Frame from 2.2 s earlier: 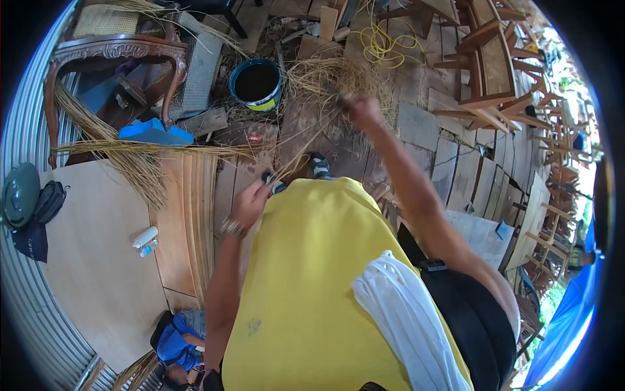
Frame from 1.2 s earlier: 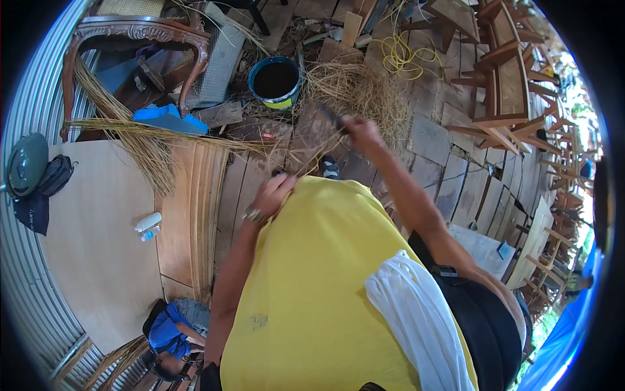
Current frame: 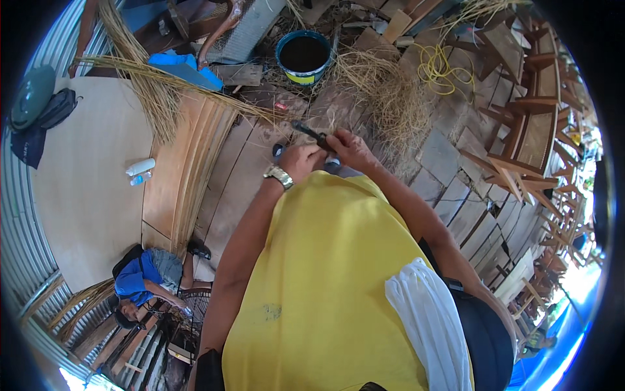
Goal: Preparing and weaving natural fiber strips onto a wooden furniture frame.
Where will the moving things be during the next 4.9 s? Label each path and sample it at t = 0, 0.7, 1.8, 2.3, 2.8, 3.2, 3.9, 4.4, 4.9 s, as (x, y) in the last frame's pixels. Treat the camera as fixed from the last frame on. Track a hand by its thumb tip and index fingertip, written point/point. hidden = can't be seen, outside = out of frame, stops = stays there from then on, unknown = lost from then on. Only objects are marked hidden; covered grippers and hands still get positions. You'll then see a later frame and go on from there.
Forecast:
black-handled knife: (314, 135) (449, 137) hidden (257, 251) (240, 242) (228, 236) (203, 222) (200, 225) (207, 226)
long rattan strip: (318, 140) (331, 87) hidden (445, 210) (251, 296) (486, 75) (391, 366) outside hidden
left hand: (319, 157)/(315, 156) (90, 67)/(92, 73) unknown
right hand: (333, 138)/(334, 141) (456, 145)/(452, 149) (252, 264)/(248, 265) (258, 255)/(254, 250) (161, 294)/(162, 291) (153, 330)/(154, 325) (201, 223)/(204, 217) (194, 222)/(199, 217) (202, 223)/(206, 217)

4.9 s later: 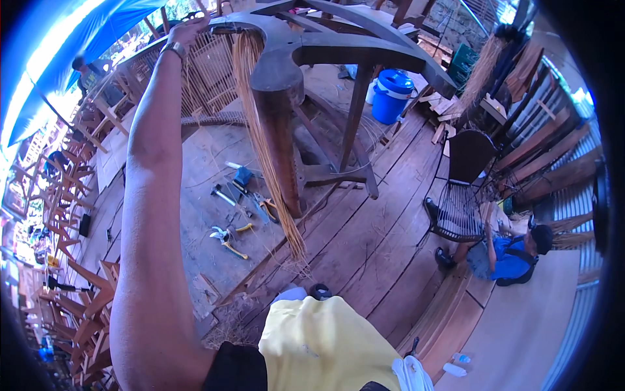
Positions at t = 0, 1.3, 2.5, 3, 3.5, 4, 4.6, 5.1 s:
black-handled knife: (413, 348) (366, 375) hidden outside outside (224, 375) (246, 380) hidden
thin fiber shaving: hidden (251, 244) (343, 380) (353, 307) (356, 355) outside hidden hidden
left hand: (210, 20)/(206, 20) (258, 255)/(260, 256) (368, 384)/(355, 382) (356, 306)/(352, 294) (325, 385)/(325, 382) outside outside outside
right hand: (415, 354)/(410, 356) (370, 379)/(364, 382) (337, 389)/(349, 386) outside outside (222, 376)/(217, 371) (237, 377)/(232, 370) (263, 366)/(260, 360)

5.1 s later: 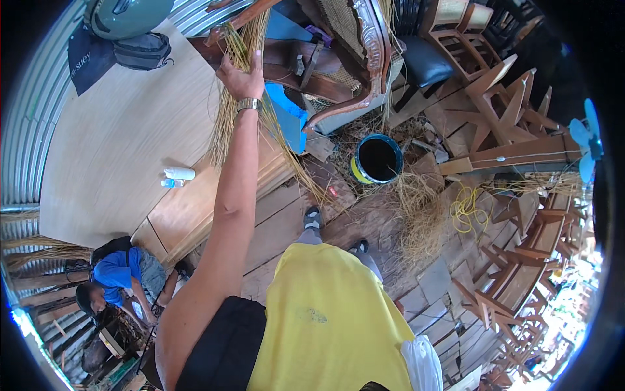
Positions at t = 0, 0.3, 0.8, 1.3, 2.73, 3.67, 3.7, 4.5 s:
black-handled knife: hidden hidden hidden hidden (410, 250) (404, 265) (399, 265) (451, 316)
long rattan strip: hidden hidden hidden (270, 127) (367, 163) (402, 254) (394, 280) (409, 269)
left hand: (259, 53)/(227, 56) (244, 36)/(236, 40) (247, 37)/(245, 40) (250, 35)/(246, 42) (390, 252)/(398, 248) (390, 290)/(385, 284) (392, 289)/(387, 283) (370, 214)/(358, 212)
right hand: (390, 299)/(390, 308) (385, 298)/(385, 306) (381, 295)/(383, 301) (381, 294)/(383, 299) (417, 262)/(414, 264) (413, 278)/(412, 280) (411, 278)/(410, 280) (452, 320)/(448, 321)

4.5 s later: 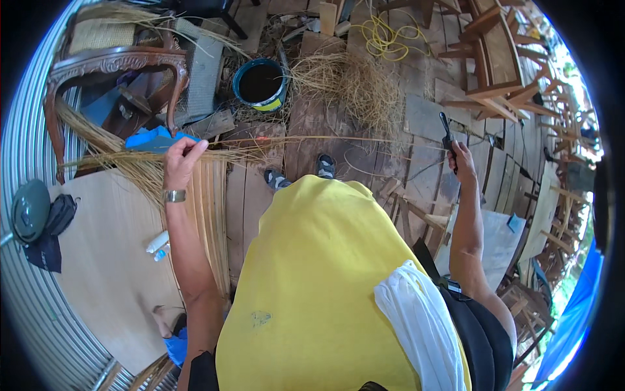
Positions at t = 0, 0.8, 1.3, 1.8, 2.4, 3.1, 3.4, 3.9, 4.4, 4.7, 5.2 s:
black-handled knife: (447, 137) (411, 143) (394, 137) (468, 110) (385, 113) (365, 123) (368, 120) (338, 140) (317, 139) (304, 142) (361, 102)
long rattan strip: (317, 138) (303, 151) (347, 146) (347, 169) (280, 132) (317, 160) (318, 171) (353, 121) (334, 138) (333, 133) (296, 175)
left hand: (206, 145)/(199, 154) (133, 156)/(133, 160) (292, 123)/(277, 101) (257, 217)/(257, 219) (246, 202)/(243, 207) (256, 183)/(256, 186) (248, 189)/(246, 196) (329, 142)/(331, 145) (319, 161)/(316, 162) (316, 160)/(309, 164) (226, 240)/(224, 248)
right hand: (453, 140)/(451, 145) (421, 151)/(419, 157) (398, 143)/(392, 147) (462, 110)/(459, 111) (397, 124)/(400, 123) (375, 127)/(377, 133) (380, 126)/(382, 132) (354, 147)/(354, 151) (328, 149)/(329, 154) (316, 149)/(320, 156) (367, 106)/(368, 115)

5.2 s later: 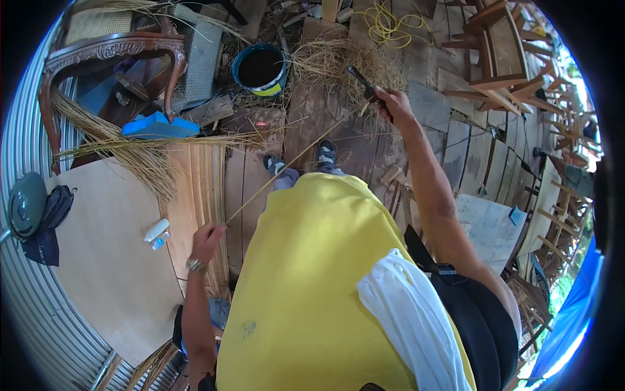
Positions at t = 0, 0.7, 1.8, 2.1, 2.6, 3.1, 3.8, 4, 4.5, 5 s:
black-handled knife: (365, 86) (301, 128) (319, 120) (424, 80) (311, 118) (331, 108) (361, 103) (335, 116) (316, 122) (354, 104)
long rattan strip: (298, 158) (325, 120) (326, 137) (316, 148) (340, 98) (315, 144) (315, 121) (314, 115) (328, 141) (336, 138)
left hand: (225, 226)/(223, 233) (301, 140)/(302, 153) (315, 143)/(304, 153) (200, 220)/(199, 224) (300, 148)/(296, 145) (278, 175)/(274, 182) (249, 180)/(251, 178) (311, 134)/(316, 132) (325, 144)/(321, 145) (306, 161)/(295, 171)
right hand: (372, 90)/(373, 99) (316, 126)/(320, 135) (336, 118)/(339, 128) (429, 85)/(429, 93) (323, 118)/(325, 128) (344, 111)/(346, 119) (376, 106)/(377, 108) (351, 121)/(352, 125) (334, 129)/(333, 136) (371, 108)/(370, 114)

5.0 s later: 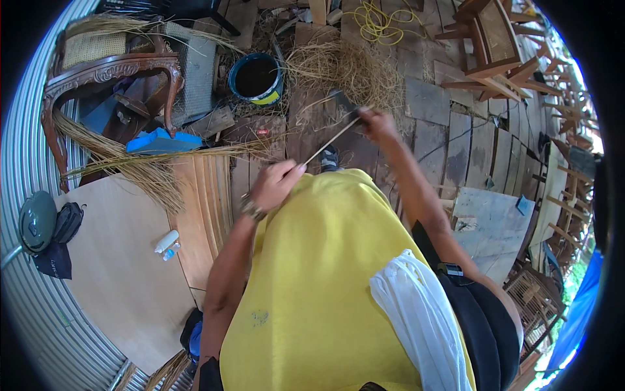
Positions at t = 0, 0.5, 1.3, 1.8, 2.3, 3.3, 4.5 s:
black-handled knife: (348, 107) (434, 100) (301, 133) (307, 109) (289, 126) (301, 128) (374, 79)
long rattan strip: (330, 142) (328, 128) (325, 106) (321, 122) (309, 133) (320, 131) (297, 169)
left hand: (299, 167)/(289, 177) (196, 178)/(197, 177) (320, 91)/(321, 82) (304, 143)/(302, 149) (303, 143)/(296, 150) (301, 151)/(298, 155) (204, 259)/(199, 260)
right hand: (364, 109)/(364, 115) (446, 101)/(446, 107) (316, 136)/(318, 143) (320, 114)/(322, 123) (306, 130)/(308, 139) (315, 131)/(316, 140) (386, 81)/(386, 91)

